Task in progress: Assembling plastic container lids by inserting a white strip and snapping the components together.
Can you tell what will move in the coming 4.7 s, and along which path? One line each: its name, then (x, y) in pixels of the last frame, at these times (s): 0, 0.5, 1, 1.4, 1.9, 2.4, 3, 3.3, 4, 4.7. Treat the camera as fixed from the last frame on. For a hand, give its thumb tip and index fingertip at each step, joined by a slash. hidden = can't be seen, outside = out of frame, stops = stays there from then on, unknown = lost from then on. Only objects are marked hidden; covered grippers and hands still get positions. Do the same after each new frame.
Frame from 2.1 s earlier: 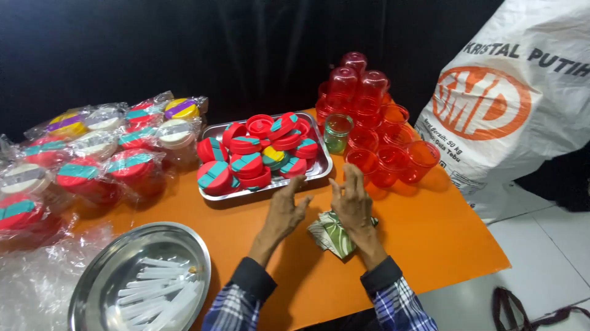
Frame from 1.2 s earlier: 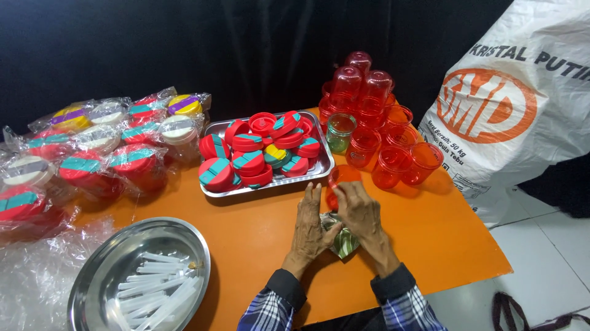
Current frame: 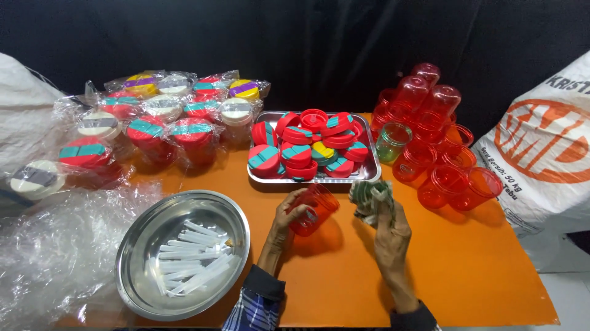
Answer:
translucent red plastic cup: (312, 210) (301, 202) (296, 206) (293, 211) (300, 215) (297, 213) (296, 209) (291, 209) (298, 211) (298, 214)
green and white patterned cloth: (372, 201) (320, 207) (292, 231) (290, 231) (291, 230) (300, 227) (296, 230) (293, 227) stops
left hand: (304, 207)/(307, 190) (293, 194)/(290, 194) (283, 195)/(294, 192) (281, 194)/(284, 197) (285, 194)/(290, 198) (284, 193)/(288, 195) (280, 193)/(286, 197) (267, 193)/(284, 193) (290, 192)/(291, 196) (280, 194)/(288, 194)
right hand: (382, 204)/(378, 203) (326, 218)/(325, 215) (304, 233)/(301, 232) (286, 252)/(282, 228) (282, 250)/(277, 206) (296, 248)/(293, 248) (307, 245)/(290, 219) (286, 254)/(286, 223) (286, 252)/(282, 211) (296, 238)/(280, 229)

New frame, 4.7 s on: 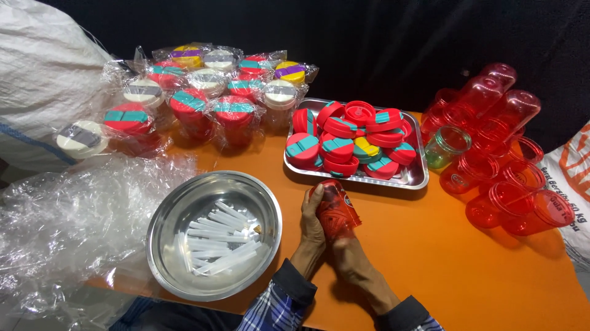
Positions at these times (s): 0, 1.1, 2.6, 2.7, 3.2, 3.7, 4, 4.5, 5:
green and white patterned cloth: (337, 221) (349, 223) (349, 201) (357, 191) (361, 193) (366, 192) (357, 193) (360, 191) (361, 190)
left hand: (321, 187)/(326, 188) (345, 190)/(348, 191) (339, 186)/(347, 185) (341, 194)/(347, 186) (344, 196)/(344, 186) (344, 193)/(344, 185) (331, 197)/(335, 186) (341, 197)/(351, 193) (351, 198)/(351, 189)
right hand: (334, 236)/(314, 222) (329, 233)/(328, 216) (333, 240)/(335, 208) (352, 225)/(352, 192) (363, 221)/(364, 187) (365, 221)/(369, 187) (352, 230)/(354, 198) (352, 226)/(354, 195) (360, 223)/(364, 187)

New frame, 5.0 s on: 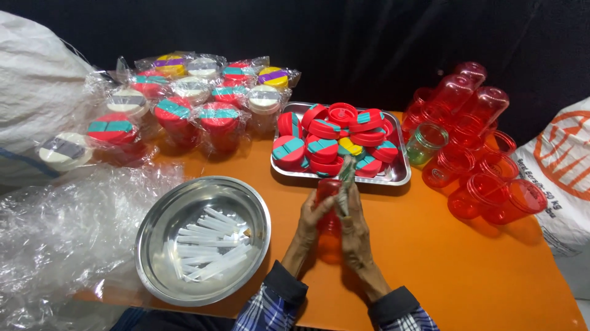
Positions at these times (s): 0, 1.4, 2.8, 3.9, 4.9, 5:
translucent red plastic cup: (329, 208) (333, 208) (332, 204) (436, 200) (427, 196) (427, 196)
green and white patterned cloth: (346, 187) (359, 185) (424, 223) (427, 239) (421, 241) (421, 241)
left hand: (336, 194)/(336, 186) (343, 203)/(342, 189) (318, 191)/(322, 189) (410, 260)/(405, 251) (355, 207)/(355, 214) (349, 202)/(348, 208)
right hand: (345, 219)/(348, 184) (342, 225)/(352, 187) (390, 229)/(426, 208) (421, 202)/(467, 185) (415, 206)/(451, 194) (398, 208)/(421, 195)

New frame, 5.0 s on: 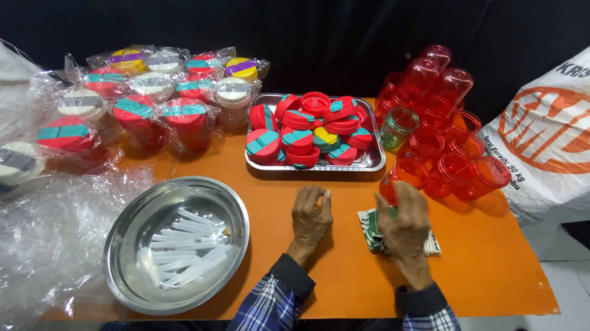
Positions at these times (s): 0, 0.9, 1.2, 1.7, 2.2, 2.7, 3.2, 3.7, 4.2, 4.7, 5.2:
green and white patterned cloth: (392, 232) (392, 232) (392, 232) (392, 232) (392, 232) (392, 232) (359, 225) (302, 176) (274, 201) (281, 198) (284, 196)
red lid with teal strip: (339, 109) (340, 107) (337, 101) (331, 158) (307, 198) (294, 202) (297, 198) (297, 200) (287, 193) (289, 191) (286, 195)
left hand: (327, 192)/(326, 198) (331, 181)/(312, 146) (332, 179)/(308, 145) (323, 187)/(306, 159) (315, 203)/(296, 172) (277, 186)/(299, 186) (281, 183)/(300, 179) (276, 179)/(298, 179) (267, 180)/(291, 180) (268, 174)/(289, 179) (266, 173)/(296, 176)
right hand: (374, 193)/(396, 179) (322, 120)/(344, 97) (320, 113)/(344, 92) (348, 150)/(336, 155) (324, 183)/(307, 206) (335, 216)/(337, 218) (360, 248)/(349, 235) (316, 204)/(308, 194) (282, 253)/(289, 213) (304, 226)/(305, 203) (308, 216)/(312, 205)

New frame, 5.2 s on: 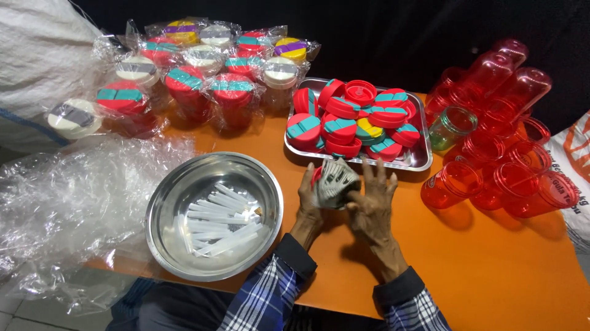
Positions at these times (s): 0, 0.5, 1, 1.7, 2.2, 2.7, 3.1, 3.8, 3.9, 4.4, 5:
green and white patterned cloth: (336, 184) (340, 185) (339, 183) (329, 191) (332, 187) (360, 170) (341, 178) (384, 177) (359, 183) (372, 170) (341, 181)
red lid with teal strip: (325, 184) (328, 183) (326, 181) (332, 181) (335, 181) (336, 186) (331, 178) (345, 181) (342, 186) (341, 184) (330, 196)
left hand: (309, 159)/(338, 166) (313, 160)/(336, 164) (311, 161)/(330, 166) (318, 166)/(334, 164) (321, 166)/(339, 167) (315, 164)/(338, 168) (317, 161)/(332, 167) (340, 169)/(343, 167) (345, 173)/(350, 170) (342, 174)/(335, 168) (323, 164)/(347, 160)
right hand: (347, 209)/(349, 198) (354, 206)/(347, 185) (350, 207)/(348, 193) (323, 222)/(335, 206) (340, 193)/(332, 185) (342, 181)/(351, 175) (333, 201)/(331, 194) (362, 180)/(377, 177) (350, 185)/(363, 175) (364, 176)/(367, 173) (341, 193)/(340, 175)

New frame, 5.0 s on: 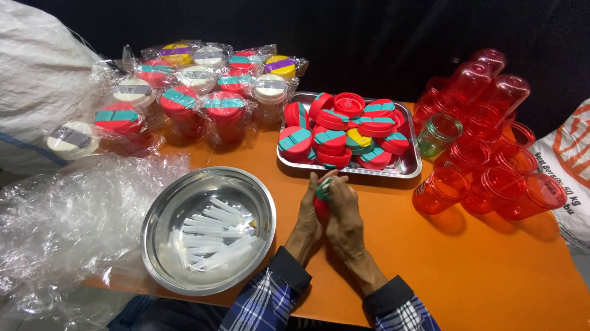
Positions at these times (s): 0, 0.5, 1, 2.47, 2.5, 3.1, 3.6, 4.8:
green and white patterned cloth: (325, 188) (347, 180) (344, 174) (340, 186) (337, 188) (352, 173) (317, 196) (318, 202)
red lid with teal strip: (322, 204) (326, 199) (333, 204) (318, 192) (316, 191) (341, 204) (323, 192) (315, 194)
left hand: (313, 173)/(337, 168) (307, 179)/(330, 176) (320, 184)/(341, 186) (303, 175)/(326, 178) (301, 175)/(325, 179) (329, 183)/(346, 190) (317, 178)/(335, 185) (307, 179)/(324, 186)
right hand: (331, 201)/(329, 183) (349, 189)/(341, 180) (347, 183)/(336, 186) (335, 196)/(328, 195) (332, 199)/(326, 193) (358, 178)/(346, 184) (317, 204)/(315, 183) (311, 213)/(320, 192)

